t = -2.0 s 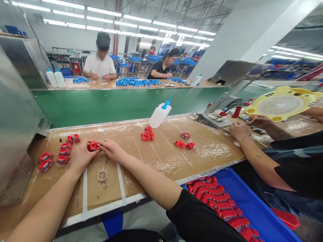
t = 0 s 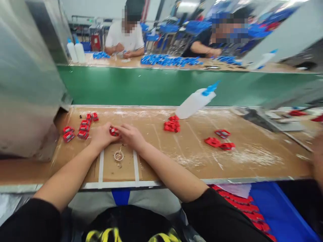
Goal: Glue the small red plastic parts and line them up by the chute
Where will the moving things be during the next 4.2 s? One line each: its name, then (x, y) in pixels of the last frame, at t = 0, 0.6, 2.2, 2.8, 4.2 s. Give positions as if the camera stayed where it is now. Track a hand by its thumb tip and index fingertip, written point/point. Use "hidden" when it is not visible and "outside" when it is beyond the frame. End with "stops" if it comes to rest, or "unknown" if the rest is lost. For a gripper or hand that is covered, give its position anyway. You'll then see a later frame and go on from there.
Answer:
red toy car body: (115, 131) (112, 133) (131, 124) (207, 139) hidden
red toy car body: hidden hidden (107, 134) (106, 129) (121, 136)
thin glue applicator stick: (119, 152) (119, 152) hidden hidden (125, 133)
left hand: (119, 136)/(112, 132) (119, 136)/(111, 131) (108, 116)/(115, 118) (106, 117)/(110, 121) (124, 144)/(125, 132)
right hand: (116, 134)/(112, 129) (118, 135)/(113, 131) (120, 130)/(120, 125) (167, 128)/(170, 125) (127, 129)/(133, 136)

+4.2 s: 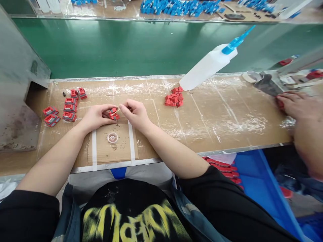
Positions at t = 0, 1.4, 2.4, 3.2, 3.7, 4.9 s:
red toy car body: (114, 114) (111, 106) (102, 93) (113, 104) (112, 103) (110, 109)
thin glue applicator stick: (117, 111) (115, 130) (115, 130) (115, 130) (115, 130) hidden
left hand: (118, 123)/(118, 109) (114, 113)/(112, 101) (105, 101)/(103, 87) (113, 111)/(115, 97) (112, 110)/(113, 96) (112, 114)/(115, 101)
right hand: (120, 106)/(128, 113) (168, 83)/(169, 87) (115, 110)/(113, 109) (118, 100)/(114, 100) (117, 104)/(112, 101) (113, 110)/(108, 101)

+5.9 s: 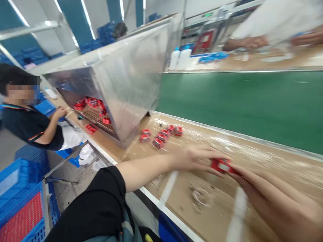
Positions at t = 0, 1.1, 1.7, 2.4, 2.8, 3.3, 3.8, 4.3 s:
red toy car body: (221, 165) (228, 161) (228, 159) (231, 159) (230, 160) (236, 165) (240, 163) (241, 164)
left hand: (211, 165)/(224, 157) (223, 169)/(242, 155) (229, 175)/(237, 153) (227, 170)/(242, 155) (248, 181)/(244, 153) (247, 185)/(246, 153) (238, 174)/(240, 153) (234, 171)/(247, 157)
right hand: (227, 174)/(220, 162) (232, 172)/(233, 163) (238, 170)/(239, 157) (231, 167)/(228, 149) (224, 164)/(225, 159) (246, 160)/(222, 166) (250, 167)/(228, 154) (241, 171)/(239, 156)

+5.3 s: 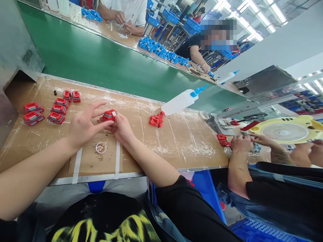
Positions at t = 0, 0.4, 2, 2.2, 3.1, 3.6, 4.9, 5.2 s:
red toy car body: (109, 116) (107, 115) (130, 132) (136, 128) (164, 139) (156, 138) (42, 82) (41, 73)
right hand: (116, 114)/(106, 114) (115, 115)/(104, 114) (131, 131)/(129, 128) (141, 127)/(138, 125) (165, 142)/(166, 135) (159, 143)/(162, 138) (48, 83)/(45, 74) (128, 82)/(126, 83)

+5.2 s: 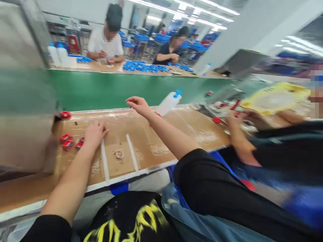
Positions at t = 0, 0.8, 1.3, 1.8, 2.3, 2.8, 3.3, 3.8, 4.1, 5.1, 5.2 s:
stack of red toy car bodies: hidden (100, 123) (108, 127) (114, 125) (116, 129) (115, 129) (114, 129) (104, 122) (107, 123) (113, 132) (110, 130)
thin glue applicator stick: hidden hidden (120, 150) (122, 152) (130, 131) (129, 126) (129, 127) (124, 150) stops
left hand: (108, 132)/(106, 126) (106, 115)/(107, 114) (117, 122)/(114, 119) (125, 130)/(121, 119) (126, 133)/(123, 123) (127, 134)/(123, 123) (126, 133)/(122, 123) (121, 123)/(113, 117) (122, 124)/(115, 119) (127, 133)/(125, 125) (126, 131)/(127, 123)
right hand: (128, 105)/(126, 104) (148, 126)/(147, 126) (125, 132)/(121, 134) (125, 151)/(133, 151) (136, 126)/(141, 133) (134, 123)/(136, 131) (134, 122)/(137, 131) (126, 149)/(133, 150) (124, 131)/(126, 131) (125, 130)/(121, 124) (126, 128)/(119, 124)

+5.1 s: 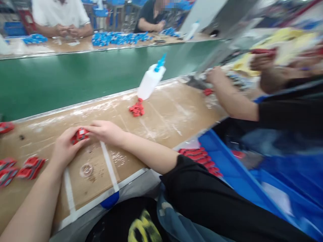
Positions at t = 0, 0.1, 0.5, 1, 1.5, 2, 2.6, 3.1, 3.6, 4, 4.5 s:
stack of red toy car bodies: (79, 137) (77, 136) (76, 136) (75, 135) (73, 139) (77, 134) (75, 135) (83, 137) (83, 137) (80, 136) (75, 132)
red toy car body: (83, 134) (82, 132) (86, 130) (84, 132) (84, 139) (139, 119) (174, 106) stops
thin glue applicator stick: (88, 162) (88, 162) (88, 162) (88, 162) (88, 162) (88, 162) (87, 166) (89, 134) (88, 134) (88, 140) (89, 160)
right hand: (87, 135)/(82, 128) (89, 131)/(80, 128) (83, 134)/(81, 122) (86, 143)/(83, 131) (84, 147)/(84, 137) (148, 107)/(153, 102) (87, 169)/(99, 163) (91, 131)/(104, 135) (88, 132)/(101, 135) (89, 136)/(103, 140) (120, 103)/(123, 104)

